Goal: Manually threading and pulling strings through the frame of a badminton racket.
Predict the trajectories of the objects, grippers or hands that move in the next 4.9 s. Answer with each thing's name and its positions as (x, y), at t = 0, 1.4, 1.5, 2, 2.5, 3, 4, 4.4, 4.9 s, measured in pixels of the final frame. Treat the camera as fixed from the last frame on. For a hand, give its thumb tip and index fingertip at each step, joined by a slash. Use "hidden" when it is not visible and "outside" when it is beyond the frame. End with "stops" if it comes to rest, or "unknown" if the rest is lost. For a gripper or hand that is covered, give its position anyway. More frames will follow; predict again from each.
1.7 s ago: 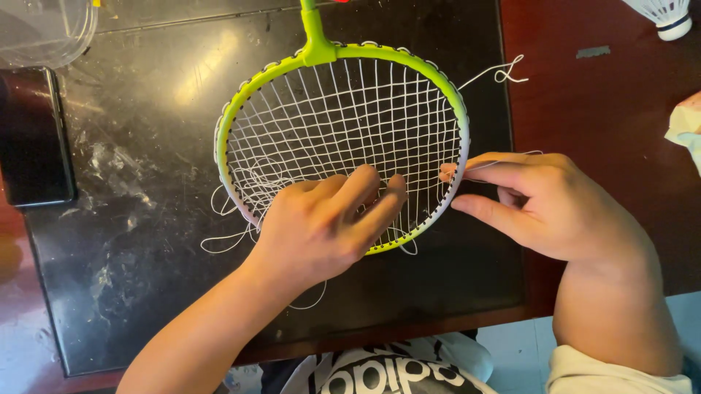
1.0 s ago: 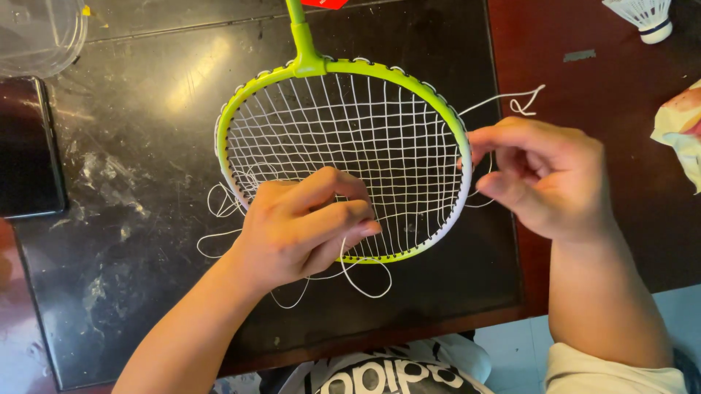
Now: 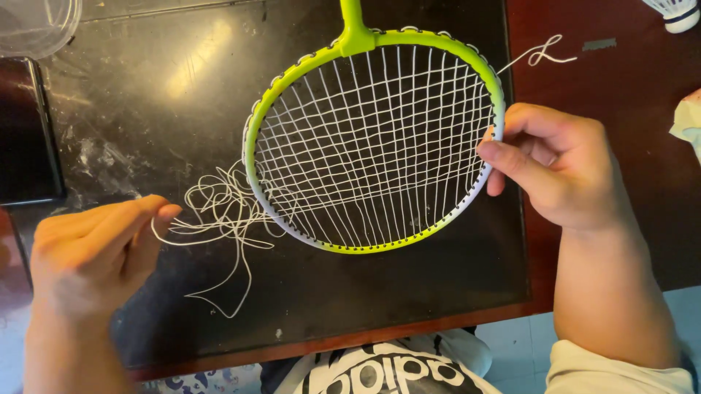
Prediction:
lime green badminton racket: (373, 140) (354, 134) (354, 134) (354, 134) (354, 134) (354, 134) (360, 125) (362, 126) (366, 128)
loose white racket string: (222, 213) (178, 238) (178, 246) (281, 296) (289, 298) (370, 280) (415, 257) (369, 279) (372, 289)
left hand: (171, 210)/(159, 209) (84, 319)/(67, 304) (171, 315)/(159, 302) (382, 284)/(398, 270) (408, 384)/(416, 332) (369, 241)/(361, 230) (399, 263)/(382, 261) (369, 231)/(368, 205) (367, 234)/(380, 189)
right hand: (488, 153)/(484, 149) (499, 150)/(519, 121) (492, 198)/(516, 177) (402, 366)/(387, 351) (502, 297)/(490, 289) (474, 251)/(482, 237) (433, 266)/(433, 241) (428, 222)/(440, 209) (423, 208)/(429, 200)

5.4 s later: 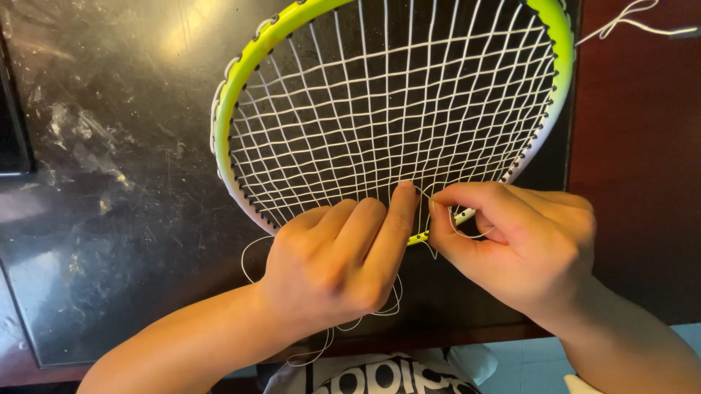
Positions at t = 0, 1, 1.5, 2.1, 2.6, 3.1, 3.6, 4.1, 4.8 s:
lime green badminton racket: (393, 109) (395, 107) (409, 109) (417, 108) (401, 105) (408, 104) (408, 103) (398, 103) (391, 107)
loose white racket string: (383, 298) (375, 305) (359, 308) (360, 293) (380, 291) (389, 294) (378, 301) (394, 285) (352, 290)
left hand: (383, 228)/(403, 178) (409, 227)/(392, 210) (385, 232)/(373, 220) (381, 249)/(377, 236) (368, 234)/(381, 188) (371, 232)/(384, 173) (389, 235)/(361, 241) (379, 279)/(357, 267) (326, 235)/(223, 228)
right hand: (442, 205)/(452, 199) (435, 206)/(449, 188) (421, 206)/(406, 185) (423, 228)/(430, 219) (428, 209)/(449, 202) (418, 194)/(436, 187) (420, 195)/(433, 187) (402, 217)/(401, 202) (397, 218)/(411, 209)

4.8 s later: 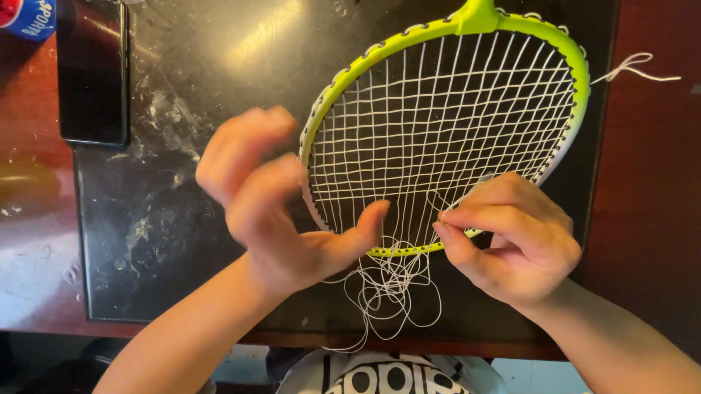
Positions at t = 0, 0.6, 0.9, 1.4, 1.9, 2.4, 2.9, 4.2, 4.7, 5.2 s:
lime green badminton racket: (445, 131) (475, 126) (482, 122) (482, 122) (482, 122) (481, 125) (481, 125) (482, 124) (483, 123) (471, 131)
loose white racket string: (391, 281) (407, 269) (406, 267) (406, 267) (405, 267) (407, 271) (409, 269) (411, 271) (409, 270) (403, 281)
left hand: (389, 221)/(322, 197) (374, 183)/(420, 180) (375, 184)/(418, 181) (374, 185)/(415, 178) (372, 186)/(414, 181) (376, 187)/(414, 183) (377, 188)/(415, 178) (377, 188)/(417, 179) (376, 189)/(416, 180) (374, 188)/(414, 188)
right hand: (437, 225)/(452, 216) (441, 229)/(446, 221) (450, 228)/(459, 225) (447, 220)/(456, 214) (448, 205)/(455, 195) (448, 206)/(457, 198) (452, 206)/(464, 209) (452, 213)/(463, 214) (444, 210)/(461, 201) (426, 220)/(425, 207)

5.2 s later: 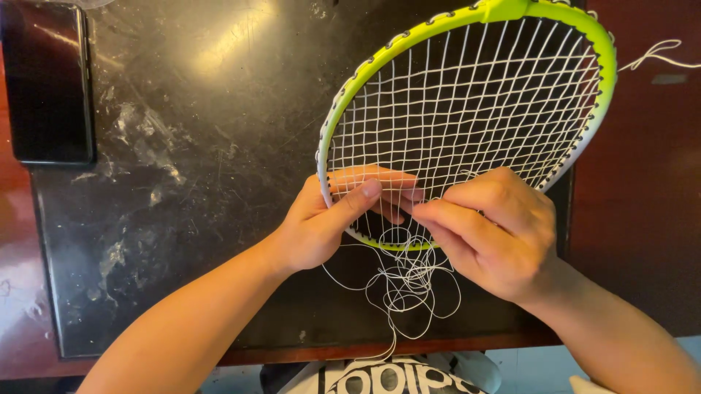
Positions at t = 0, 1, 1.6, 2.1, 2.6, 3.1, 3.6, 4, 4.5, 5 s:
lime green badminton racket: (467, 123) (475, 119) (475, 118) (477, 117) (486, 114) (484, 115) (484, 115) (482, 115) (480, 116) (477, 113)
left hand: (372, 184)/(410, 183) (398, 219)/(406, 189) (391, 206)/(398, 189) (388, 211)/(396, 186) (387, 208)/(392, 193) (386, 208)/(394, 188) (385, 208)/(393, 188) (384, 209)/(395, 189) (386, 213)/(385, 195) (378, 204)/(386, 180)
right hand: (426, 213)/(426, 200) (407, 224)/(443, 194) (432, 212)/(433, 196) (432, 208)/(449, 206) (430, 203)/(443, 198) (428, 203)/(439, 197) (427, 203)/(438, 199) (425, 204)/(436, 199) (425, 205)/(430, 193) (409, 213)/(423, 190)

